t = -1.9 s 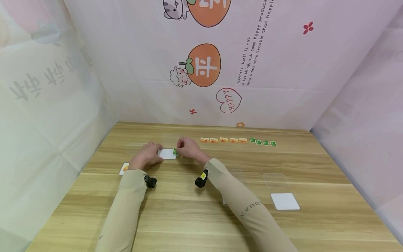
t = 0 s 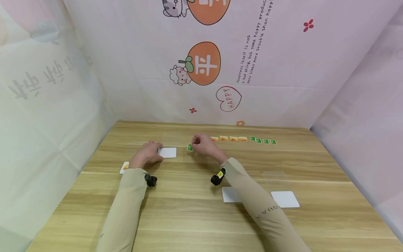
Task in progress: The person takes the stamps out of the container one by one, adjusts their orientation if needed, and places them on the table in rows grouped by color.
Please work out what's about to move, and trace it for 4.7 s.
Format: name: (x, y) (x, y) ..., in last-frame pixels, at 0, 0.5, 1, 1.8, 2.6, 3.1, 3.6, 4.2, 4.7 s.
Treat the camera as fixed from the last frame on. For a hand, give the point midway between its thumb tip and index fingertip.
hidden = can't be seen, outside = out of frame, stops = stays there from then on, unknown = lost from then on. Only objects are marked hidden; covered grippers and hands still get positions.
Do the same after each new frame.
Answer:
green stamp: (190, 148) (195, 147) (201, 146) (211, 145) (217, 144) (224, 143) (229, 142) (236, 142) (241, 141)
right hand: (196, 146) (201, 145) (207, 144) (217, 143) (223, 142) (230, 140) (235, 140) (241, 139) (246, 138)

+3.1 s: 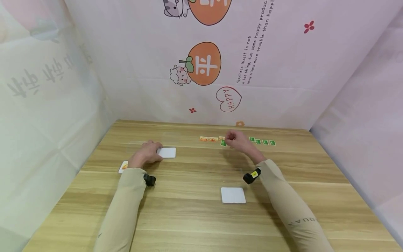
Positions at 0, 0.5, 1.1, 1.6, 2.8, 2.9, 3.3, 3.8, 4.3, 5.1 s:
green stamp: (224, 143) (229, 143) (236, 143) (241, 142) (251, 140) (253, 140) (256, 140) (262, 139) (267, 139) (272, 140)
right hand: (230, 141) (235, 140) (240, 139) (245, 138) (255, 136) (257, 136) (260, 135) (266, 135) (271, 135) (276, 137)

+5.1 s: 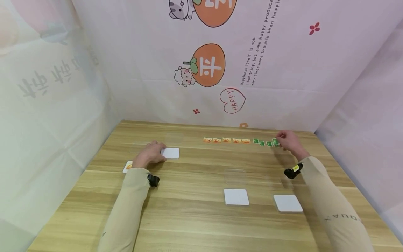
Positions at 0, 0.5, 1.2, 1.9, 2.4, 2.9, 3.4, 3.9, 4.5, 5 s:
green stamp: (276, 141) (278, 143) (281, 145) (282, 146) (283, 145) (283, 146) (283, 146) (283, 146) hidden hidden
right hand: (280, 139) (284, 139) (288, 142) (289, 143) (290, 144) (289, 144) (290, 144) (289, 142) (276, 136) (269, 135)

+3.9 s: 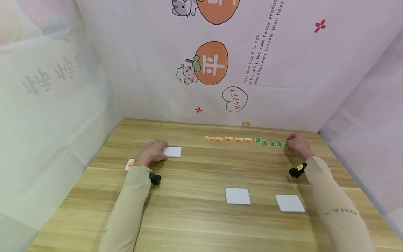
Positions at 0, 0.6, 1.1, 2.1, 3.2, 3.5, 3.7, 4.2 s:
left hand: (172, 151) (172, 151) (173, 151) (169, 150) (154, 154) (149, 157) (147, 159) (143, 161)
right hand: (291, 142) (279, 135) (272, 134) (252, 136) (234, 137) (227, 139) (221, 140) (211, 143)

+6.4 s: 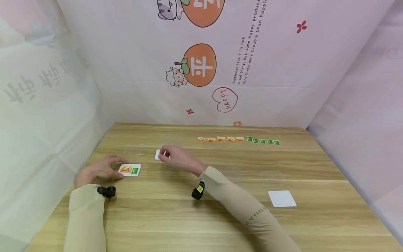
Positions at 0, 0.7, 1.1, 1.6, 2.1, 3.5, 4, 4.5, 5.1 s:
right hand: (163, 157) (157, 160) (152, 163) (147, 166) (142, 166) (133, 168) stops

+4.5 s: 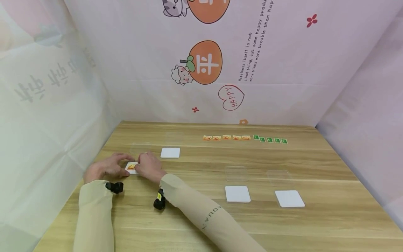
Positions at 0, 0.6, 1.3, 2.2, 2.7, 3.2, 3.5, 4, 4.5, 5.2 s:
orange and yellow stamp: (131, 167) (131, 167) (130, 165) (133, 161) (138, 158) (142, 155) (145, 153) (152, 151) (157, 148) (166, 143)
right hand: (142, 166) (142, 166) (140, 166) (140, 162) (144, 159) (150, 156) (153, 154) (160, 152) (165, 149) (174, 144)

